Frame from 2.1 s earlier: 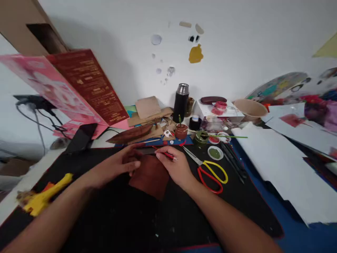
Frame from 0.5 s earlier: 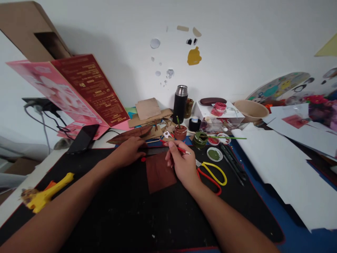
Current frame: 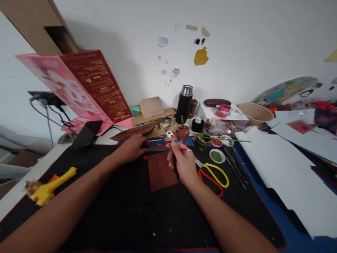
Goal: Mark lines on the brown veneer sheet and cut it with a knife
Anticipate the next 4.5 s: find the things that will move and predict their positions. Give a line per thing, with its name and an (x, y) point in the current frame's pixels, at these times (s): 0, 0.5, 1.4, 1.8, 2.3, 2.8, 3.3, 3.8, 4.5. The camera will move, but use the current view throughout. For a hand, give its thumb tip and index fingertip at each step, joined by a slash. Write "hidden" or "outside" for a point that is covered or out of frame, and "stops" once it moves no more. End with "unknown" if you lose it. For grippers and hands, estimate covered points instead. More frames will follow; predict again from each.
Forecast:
brown veneer sheet: (162, 171) (162, 171) (162, 171) (162, 171) (162, 171) (162, 171) (155, 166) (155, 163) (148, 180)
red pencil: (174, 148) (172, 148) (167, 149) (165, 150) (167, 153) (165, 154) (160, 161) (157, 163) (149, 174)
clear plastic ruler: (157, 148) (154, 150) (161, 184) (157, 180) (152, 149) (144, 132) (154, 133) (149, 129) (131, 148)
left hand: (149, 149)/(150, 142) (146, 147)/(144, 142) (156, 195)/(165, 189) (142, 175)/(145, 174) (147, 157)/(144, 154) (145, 143)/(142, 145) (156, 145)/(153, 147) (156, 144)/(152, 145) (142, 165)/(135, 167)
right hand: (172, 140)/(167, 147) (170, 140)/(164, 149) (163, 142)/(159, 150) (160, 142)/(157, 152) (160, 146)/(157, 155) (156, 149)/(154, 157) (150, 158)/(149, 164) (147, 161)/(147, 169) (143, 166)/(139, 183)

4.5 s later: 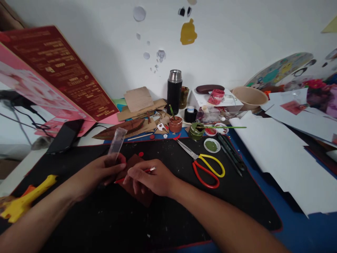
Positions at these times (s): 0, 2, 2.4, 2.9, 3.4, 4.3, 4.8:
brown veneer sheet: (137, 181) (134, 182) (134, 182) (134, 182) (134, 182) (135, 175) (133, 171)
red pencil: (136, 176) (157, 150) (155, 150) (153, 152) stops
clear plastic ruler: (115, 148) hidden (139, 136) (89, 132) (104, 154) (144, 211) (137, 205)
small red disc: (141, 154) hidden hidden (86, 152) (94, 150) stops
right hand: (126, 169)/(126, 186) (153, 138)/(145, 151) (151, 139)/(146, 153) unknown

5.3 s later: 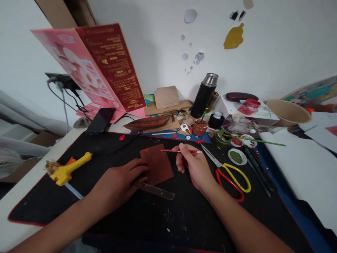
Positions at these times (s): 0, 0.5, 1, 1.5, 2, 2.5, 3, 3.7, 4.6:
red pencil: (181, 151) (182, 151) (182, 151) (181, 150) (181, 149) (176, 141) (178, 142) (177, 145) (188, 146)
clear plastic ruler: (153, 190) (152, 183) (159, 181) (158, 171) (148, 152) (157, 184) (158, 182) (164, 196) (167, 156)
left hand: (144, 175)/(149, 170) (144, 171)/(148, 168) (148, 166)/(152, 164) (150, 159)/(152, 160) (142, 148)/(144, 149) (150, 164)/(153, 163) (150, 165)/(155, 164) (157, 182)/(161, 174) (156, 166)/(154, 180)
right hand: (179, 142)/(172, 152) (180, 141)/(173, 151) (180, 141)/(173, 151) (179, 141)/(173, 151) (179, 138)/(176, 150) (176, 131)/(171, 143) (176, 134)/(172, 144) (175, 136)/(170, 146) (184, 136)/(173, 144)

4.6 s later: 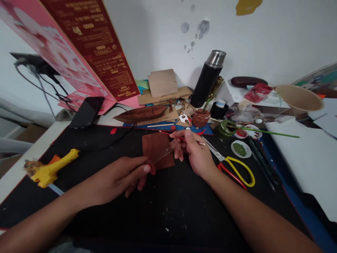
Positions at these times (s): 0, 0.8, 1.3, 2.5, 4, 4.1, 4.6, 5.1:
red pencil: (189, 141) (199, 137) (201, 135) (187, 141) (185, 142) stops
clear plastic ruler: (164, 153) (155, 149) (169, 164) (164, 165) (163, 164) (163, 164) (163, 168) (164, 168)
left hand: (152, 166)/(150, 180) (132, 157)/(128, 162) (146, 168)/(143, 172) (154, 193)/(160, 179) (154, 188)/(158, 174) (154, 189)/(158, 175) (155, 197)/(158, 183) (153, 199)/(158, 182)
right hand: (184, 129)/(171, 138) (184, 126)/(181, 138) (189, 123)/(184, 135) (177, 132)/(175, 144) (174, 136)/(172, 146) stops

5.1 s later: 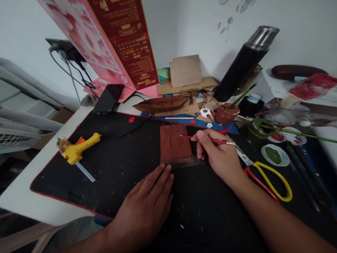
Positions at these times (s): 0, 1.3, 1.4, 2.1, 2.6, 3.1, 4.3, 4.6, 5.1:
red pencil: (208, 140) (209, 137) (208, 137) (208, 138) (207, 138) (207, 139) (207, 140) (208, 143) (202, 151)
right hand: (197, 130)/(192, 141) (199, 127)/(194, 139) (198, 128)/(194, 139) (197, 129)/(192, 139) (197, 128)/(193, 140) (197, 129)/(192, 141) (198, 128)/(193, 142) (199, 129)/(194, 146) (188, 138)/(187, 157)

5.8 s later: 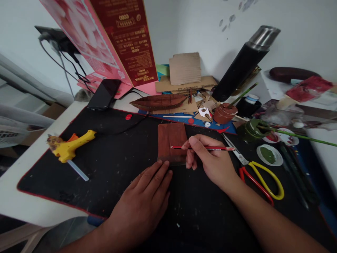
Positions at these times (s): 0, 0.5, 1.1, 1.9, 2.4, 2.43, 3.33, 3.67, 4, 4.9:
red pencil: (203, 148) (208, 144) (210, 144) (211, 144) (209, 145) (210, 146) (210, 143) (208, 144) (207, 145) (205, 146)
clear plastic ruler: (177, 161) (179, 164) (180, 166) (178, 169) (177, 173) (177, 178) (160, 192) (167, 203) (168, 205) (171, 206)
left hand: (166, 190)/(172, 173) (162, 181)/(171, 168) (161, 169)/(160, 168) (162, 173)/(160, 167) (162, 175)/(158, 171) (162, 174)/(158, 171) (170, 152)/(171, 149) (170, 156)/(168, 155) stops
right hand: (189, 135)/(184, 149) (195, 131)/(189, 144) (196, 132)/(189, 145) (197, 132)/(190, 145) (195, 133)/(189, 147) (195, 133)/(190, 147) (196, 131)/(190, 144) (194, 133)/(188, 146) (191, 134)/(187, 147) (189, 136)/(185, 149)

